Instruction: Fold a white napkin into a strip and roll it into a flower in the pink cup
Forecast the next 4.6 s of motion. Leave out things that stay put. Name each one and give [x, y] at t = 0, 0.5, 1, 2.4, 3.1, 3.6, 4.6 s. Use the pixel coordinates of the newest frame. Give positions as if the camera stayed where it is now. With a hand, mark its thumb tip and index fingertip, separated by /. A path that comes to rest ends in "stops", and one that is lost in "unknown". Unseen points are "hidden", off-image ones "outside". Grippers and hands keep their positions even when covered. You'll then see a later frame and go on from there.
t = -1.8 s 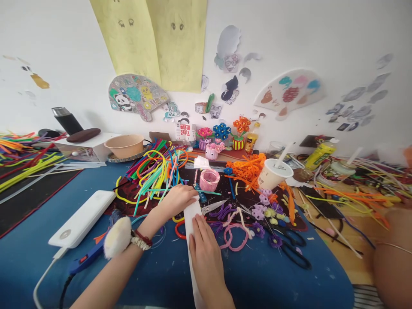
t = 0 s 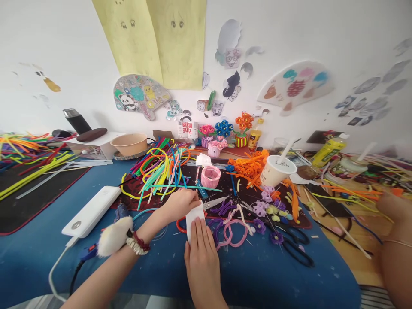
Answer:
left hand: [200, 203]/[194, 203] [199, 212]/[198, 207] [200, 208]/[199, 207] [200, 215]/[198, 211] [194, 199]/[193, 195] [194, 200]/[194, 196] [194, 206]/[197, 204]
right hand: [191, 242]/[192, 222] [193, 241]/[192, 222] [192, 241]/[192, 222] [193, 244]/[194, 227] [193, 246]/[188, 220] [199, 237]/[187, 220] [195, 243]/[187, 223]

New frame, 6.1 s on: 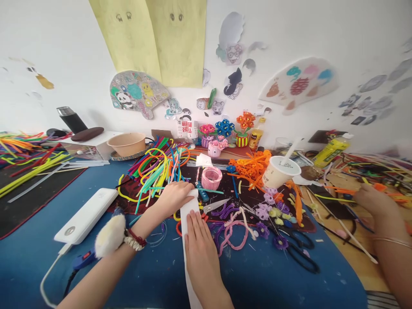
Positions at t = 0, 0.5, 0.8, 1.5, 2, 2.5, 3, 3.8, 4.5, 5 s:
white napkin: [189, 240] [190, 242] [190, 243] [191, 247] [191, 247] [191, 249] [191, 249] [194, 244] [189, 247] [191, 238]
left hand: [192, 195]/[191, 192] [192, 198]/[195, 197] [191, 201]/[195, 196] [193, 205]/[196, 201] [193, 208]/[192, 203] [194, 211]/[195, 209] [192, 214]/[194, 212] [195, 215]/[196, 208] [194, 209]/[196, 201] [194, 211]/[197, 204]
right hand: [189, 234]/[187, 214] [188, 236]/[185, 216] [188, 236]/[185, 216] [188, 237]/[185, 216] [191, 242]/[185, 223] [189, 247]/[187, 226] [189, 246]/[186, 226] [190, 263]/[188, 239] [184, 243]/[185, 222] [186, 259]/[186, 234]

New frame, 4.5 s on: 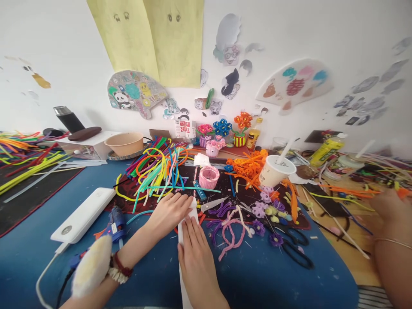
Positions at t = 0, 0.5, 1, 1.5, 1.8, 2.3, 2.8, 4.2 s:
white napkin: [187, 245] [189, 236] [189, 240] [189, 240] [188, 240] [189, 240] [189, 241] [191, 245]
left hand: [192, 207]/[194, 200] [192, 210]/[194, 202] [193, 218]/[196, 211] [192, 216]/[196, 208] [190, 217]/[196, 206] [189, 218]/[195, 208] [188, 221]/[196, 211] [193, 228]/[196, 225]
right hand: [181, 241]/[182, 220] [184, 257]/[183, 232] [183, 261]/[184, 237] [184, 262]/[184, 236] [184, 262]/[185, 236] [185, 263]/[184, 236] [185, 263]/[183, 238] [186, 274]/[183, 249]

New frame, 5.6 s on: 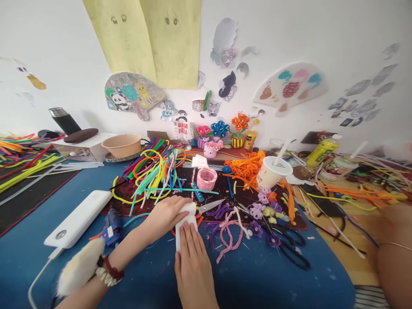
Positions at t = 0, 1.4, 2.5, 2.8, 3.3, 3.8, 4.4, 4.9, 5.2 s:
white napkin: [185, 232] [191, 245] [185, 248] [186, 250] stops
left hand: [188, 212]/[192, 204] [189, 231]/[195, 221] [187, 222]/[191, 211] [187, 222]/[191, 211] [186, 221]/[191, 211] [186, 216]/[193, 210] [190, 228]/[195, 217] [187, 230]/[195, 221] [186, 234]/[196, 224]
right hand: [179, 251]/[179, 228] [167, 291]/[178, 255] [191, 258]/[190, 235] [194, 248]/[195, 235] [198, 243]/[191, 242] [196, 246]/[186, 239] [190, 268]/[185, 248] [189, 286]/[189, 259] [190, 286]/[187, 261]

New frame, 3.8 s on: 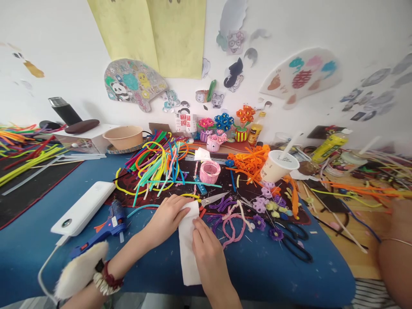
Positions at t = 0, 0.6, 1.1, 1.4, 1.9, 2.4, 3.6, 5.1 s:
white napkin: [189, 239] [188, 241] [190, 241] [190, 241] [191, 244] [192, 244] [190, 217] [191, 224]
left hand: [189, 208]/[196, 202] [192, 219]/[198, 209] [190, 221]/[197, 213] [189, 225]/[198, 216] [193, 223]/[197, 213] [193, 226]/[194, 219] [189, 202]/[192, 194] [189, 212]/[195, 202]
right hand: [199, 237]/[189, 230] [193, 258]/[188, 238] [192, 274]/[191, 249] [193, 274]/[190, 251] [197, 295]/[187, 271] [199, 289]/[188, 276] [200, 255]/[187, 241] [203, 236]/[205, 232]

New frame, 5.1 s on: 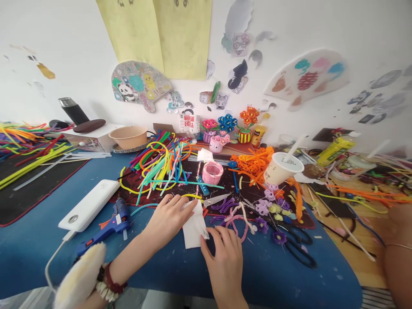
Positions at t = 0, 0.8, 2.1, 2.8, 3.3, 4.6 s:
white napkin: [194, 224] [193, 222] [196, 230] [198, 232] [199, 234] [217, 186]
left hand: [192, 212]/[197, 202] [192, 209]/[196, 198] [192, 222]/[200, 216] [198, 237]/[203, 231] [195, 239]/[207, 228] [197, 198]/[199, 173]
right hand: [205, 236]/[207, 233] [207, 246]/[196, 237] [211, 268]/[200, 248] [213, 275]/[199, 252] [215, 275]/[200, 255] [202, 188]/[205, 180]

